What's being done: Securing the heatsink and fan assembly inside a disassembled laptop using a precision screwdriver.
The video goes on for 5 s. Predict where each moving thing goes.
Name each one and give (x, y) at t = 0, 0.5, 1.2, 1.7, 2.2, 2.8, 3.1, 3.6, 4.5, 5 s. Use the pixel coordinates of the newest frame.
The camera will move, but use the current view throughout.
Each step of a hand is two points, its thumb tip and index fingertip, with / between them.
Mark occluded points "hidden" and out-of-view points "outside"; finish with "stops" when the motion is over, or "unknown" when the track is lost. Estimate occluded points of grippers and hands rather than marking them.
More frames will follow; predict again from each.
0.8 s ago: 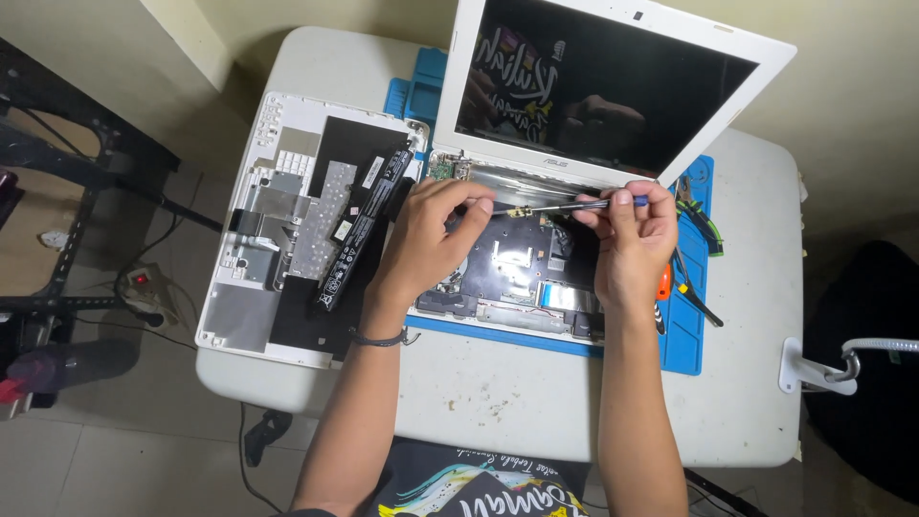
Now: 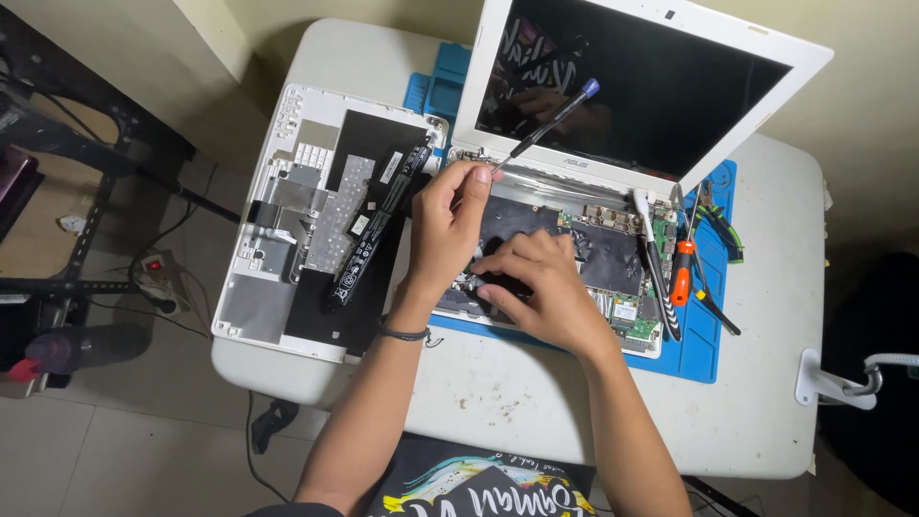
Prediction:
right hand: (478, 289)/(474, 276) (474, 287)/(472, 280) (486, 280)/(478, 274) (488, 278)/(481, 270) (492, 278)/(475, 275) (480, 280)/(480, 285) (476, 279)/(474, 279) (480, 276)/(477, 279) (479, 279)/(474, 283) (483, 264)/(482, 269)

